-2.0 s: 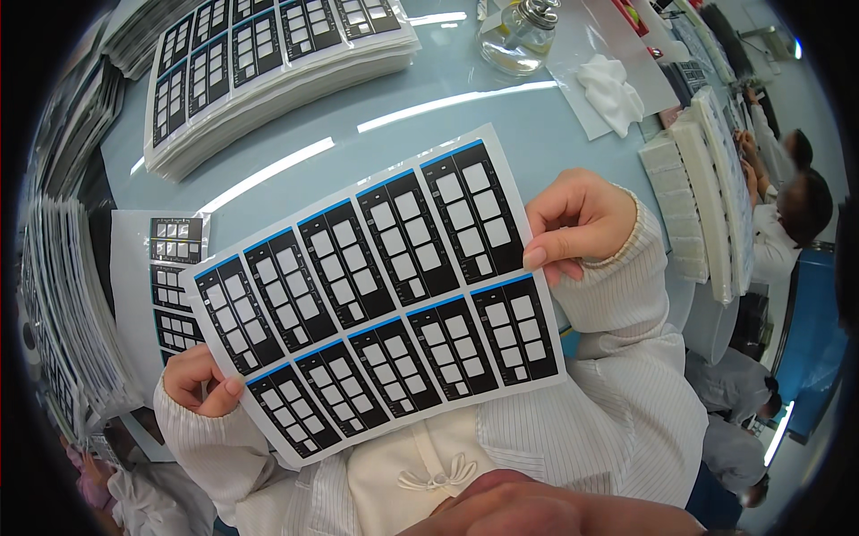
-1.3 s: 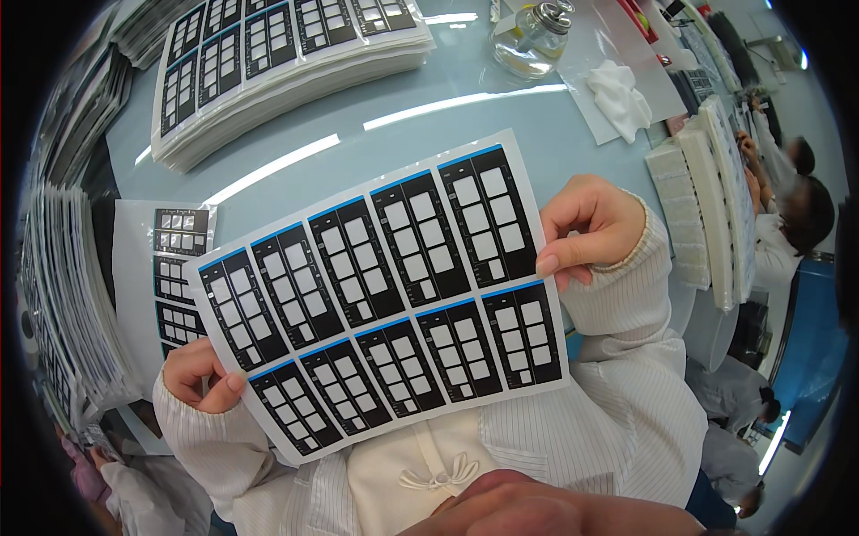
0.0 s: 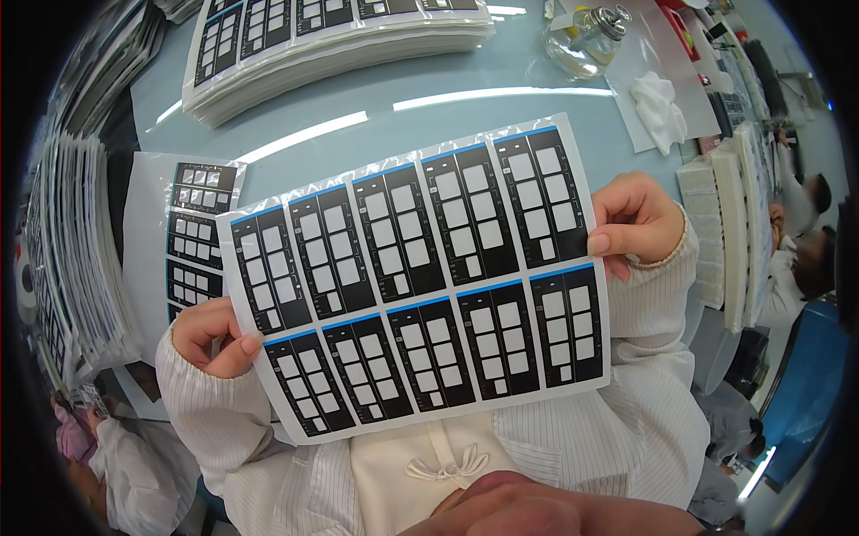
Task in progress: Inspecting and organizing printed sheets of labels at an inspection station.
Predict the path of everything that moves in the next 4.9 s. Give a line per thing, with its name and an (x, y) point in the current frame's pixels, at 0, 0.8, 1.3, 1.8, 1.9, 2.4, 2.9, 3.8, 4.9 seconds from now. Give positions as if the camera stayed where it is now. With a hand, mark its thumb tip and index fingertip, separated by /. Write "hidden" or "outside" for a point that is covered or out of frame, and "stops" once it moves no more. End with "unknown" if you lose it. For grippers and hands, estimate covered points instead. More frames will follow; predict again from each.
sheet of ten black and blue labels: (416, 297) (422, 300) (422, 299) (423, 298) (423, 298) (423, 293) (428, 296) (432, 293) (410, 270)
left hand: (255, 335)/(237, 353) (260, 337)/(250, 350) (264, 341)/(253, 350) (269, 340)/(258, 347) (271, 343)/(260, 348) (273, 338)/(260, 348) (269, 342)/(258, 351) (274, 342)/(260, 352) (284, 346)/(268, 338)
right hand: (592, 241)/(601, 255) (600, 240)/(605, 253) (605, 243)/(609, 255) (607, 249)/(613, 255) (608, 249)/(614, 255) (613, 231)/(615, 244) (613, 221)/(617, 238) (621, 214)/(617, 233) (578, 214)/(578, 223)

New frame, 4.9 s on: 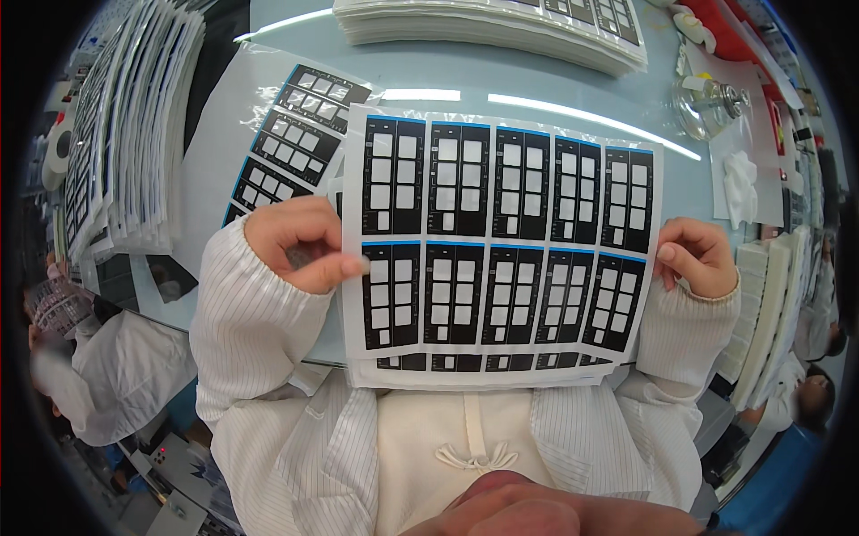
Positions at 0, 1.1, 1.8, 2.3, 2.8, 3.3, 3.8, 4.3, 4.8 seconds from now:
sheet of ten black and blue labels: (517, 243) (548, 185) (545, 185) (540, 186) (536, 181) (530, 189) (523, 197) stops
left hand: (358, 275)/(339, 263) (340, 256)/(320, 255) (331, 250)/(320, 248) (324, 250)/(309, 248) (320, 239)/(313, 239) (312, 239)/(304, 246) (303, 229)/(289, 244) (311, 230)/(296, 245) (314, 233)/(296, 246)
right hand: (661, 247)/(657, 256) (696, 218)/(688, 228) (694, 219)/(690, 232) (691, 223)/(686, 232) (690, 221)/(682, 232) (680, 217)/(674, 232) (664, 215)/(662, 234) (665, 215)/(665, 234) (667, 218)/(668, 238)

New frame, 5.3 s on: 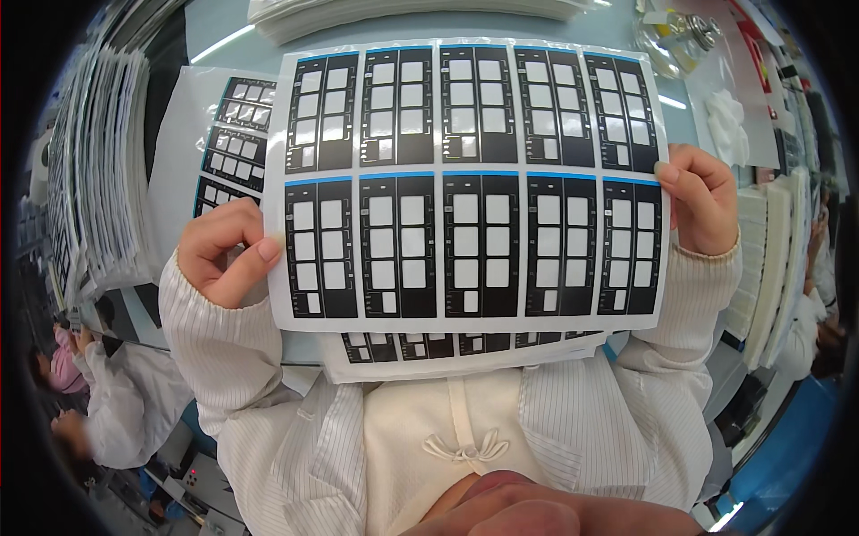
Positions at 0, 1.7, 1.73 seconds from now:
sheet of ten black and blue labels: (481, 167) (497, 169) (499, 167)
left hand: (272, 249)/(262, 259) (304, 271)/(288, 279) (305, 271)/(288, 279)
right hand: (663, 167)/(665, 188) (673, 158)/(670, 172) (673, 158)/(670, 170)

